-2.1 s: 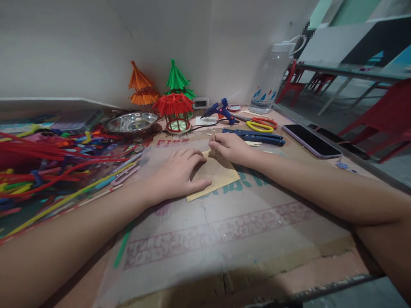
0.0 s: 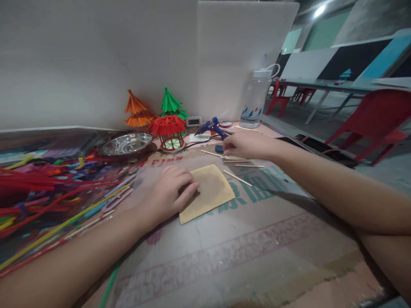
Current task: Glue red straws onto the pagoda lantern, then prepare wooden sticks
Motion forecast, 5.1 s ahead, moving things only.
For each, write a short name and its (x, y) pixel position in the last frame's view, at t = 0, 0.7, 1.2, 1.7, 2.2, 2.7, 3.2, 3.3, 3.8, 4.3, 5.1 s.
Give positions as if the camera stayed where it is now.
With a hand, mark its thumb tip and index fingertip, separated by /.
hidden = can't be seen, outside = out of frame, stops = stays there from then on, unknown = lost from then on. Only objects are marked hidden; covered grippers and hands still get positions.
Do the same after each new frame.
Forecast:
short wooden stick: (213, 154) (192, 166) (192, 174) (206, 164) (207, 172) (202, 174) (204, 180) (202, 170) (196, 178) (213, 157) (212, 152)
left hand: (198, 184)/(194, 191) (191, 171)/(187, 173) (190, 174)/(185, 185) (196, 181)/(195, 189) (203, 199)/(200, 182) (203, 198)/(200, 183) (203, 200)/(200, 185) (202, 199)/(200, 182) (202, 199)/(199, 186) (202, 197)/(197, 176) unknown
right hand: (226, 153)/(227, 155) (202, 170)/(200, 169) (199, 180)/(197, 180) (197, 163)/(200, 167) (200, 177)/(204, 183) (197, 179)/(203, 184) (197, 181)/(203, 187) (197, 179)/(203, 185) (194, 182)/(197, 187) (203, 152)/(208, 163) (205, 145)/(208, 157)

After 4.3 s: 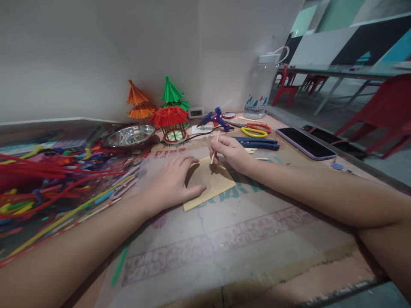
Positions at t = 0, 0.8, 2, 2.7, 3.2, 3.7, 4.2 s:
yellow sandpaper sheet: (208, 181) hidden (125, 132) stops
short wooden stick: (215, 147) (214, 142) (192, 162) (209, 170) (216, 164) (221, 160) (237, 168)
purple pen: hidden hidden (159, 142) (172, 151) (222, 149) (271, 165) (269, 173)
right hand: (205, 142)/(210, 153) (207, 134)/(210, 147) (195, 185)/(185, 166) (215, 177)/(205, 190) (221, 150)/(221, 148) (250, 155)/(257, 149) (250, 167)/(252, 154)

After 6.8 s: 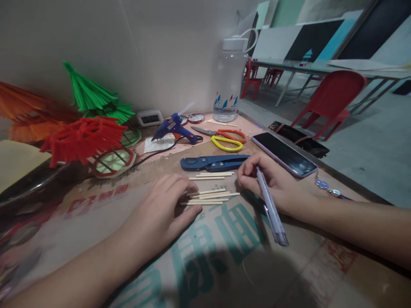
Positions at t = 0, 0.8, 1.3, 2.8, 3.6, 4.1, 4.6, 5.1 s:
short wooden stick: (217, 196) (214, 194) (215, 191) (158, 234) (164, 212) (165, 221) (165, 212) (163, 221)
purple pen: (270, 205) (260, 210) (272, 216) (204, 259) (202, 232) (206, 233) (207, 209) (207, 246)
small clear ruler: hidden hidden hidden hidden hidden (161, 267) (158, 258) (162, 243)
left hand: (198, 204)/(197, 193) (196, 203)/(193, 197) (197, 196)/(196, 189) outside outside outside/(160, 273) (151, 294)/(161, 258) (131, 299)/(165, 245)
right hand: (240, 177)/(247, 175) (236, 197)/(241, 191) (229, 196)/(245, 183) (177, 233)/(183, 228) (185, 210)/(187, 206) (185, 211)/(187, 210) (192, 194)/(194, 193) (185, 216)/(185, 225)

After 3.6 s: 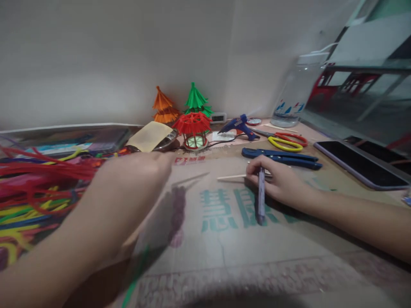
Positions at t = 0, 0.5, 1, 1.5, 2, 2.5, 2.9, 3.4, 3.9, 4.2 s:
short wooden stick: (232, 177) (231, 184) (232, 178) (229, 184) (226, 185) (226, 185) (226, 185) (226, 185) (229, 186) (230, 187)
purple pen: (261, 195) (264, 199) (266, 184) (263, 207) (262, 210) (267, 214) stops
small clear ruler: hidden (230, 205) (229, 200) stops
left hand: (160, 173)/(167, 170) (235, 231)/(228, 210) (226, 214)/(229, 203) (209, 217)/(229, 199) (209, 217)/(229, 198) (211, 215)/(229, 197) (212, 215)/(228, 198) (212, 215)/(228, 198) (210, 208)/(223, 202) (209, 210)/(223, 202)
right hand: (250, 178)/(251, 176) (248, 180)/(250, 180) (254, 171)/(257, 170) (247, 184)/(248, 188) (237, 189)/(240, 192) (236, 189)/(232, 196) (236, 189)/(241, 198) stops

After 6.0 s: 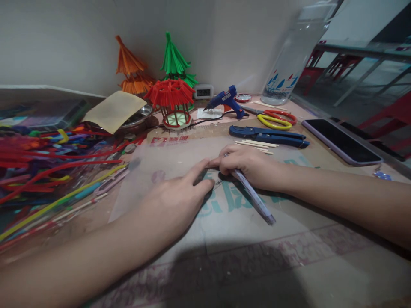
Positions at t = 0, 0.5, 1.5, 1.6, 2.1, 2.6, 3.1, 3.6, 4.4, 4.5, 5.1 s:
short wooden stick: (215, 169) (214, 168) (216, 166) (216, 166) (222, 166) (221, 165) (222, 165) (221, 165) (219, 165) (223, 164) (207, 170)
purple pen: (253, 196) (252, 195) (257, 147) (256, 147) (263, 107) (342, 69) (362, 71) (355, 67) (264, 138) (247, 144) (227, 174)
left hand: (193, 192)/(209, 184) (193, 191)/(209, 184) (193, 192)/(208, 184) (194, 192)/(208, 184) (189, 191)/(211, 183) (185, 190)/(214, 184) (185, 190)/(213, 184) (183, 190)/(212, 183) (191, 193)/(213, 184) (191, 192)/(211, 184) (189, 200)/(209, 185)
right hand: (220, 171)/(224, 179) (222, 170)/(225, 178) (222, 160)/(224, 161) (222, 161)/(226, 162) (263, 103)/(242, 128) unknown

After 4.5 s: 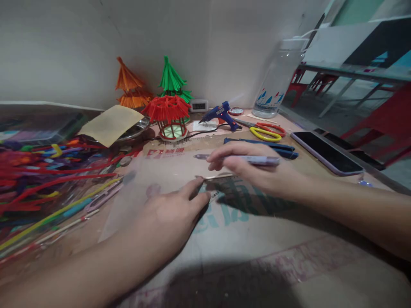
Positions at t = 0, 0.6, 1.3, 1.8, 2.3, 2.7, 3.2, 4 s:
short wooden stick: (218, 176) (202, 183) (208, 177) (205, 178) stops
purple pen: (239, 159) (222, 186) (225, 169) (221, 167) (221, 170) stops
left hand: (187, 206)/(207, 197) (185, 214)/(205, 197) (190, 213)/(203, 199) (192, 213)/(203, 199) (193, 213)/(202, 201) (192, 213)/(203, 200) stops
right hand: (220, 162)/(210, 166) (210, 182)/(205, 188) (214, 176)/(209, 179) (217, 177)/(214, 183) (215, 180)/(214, 186) stops

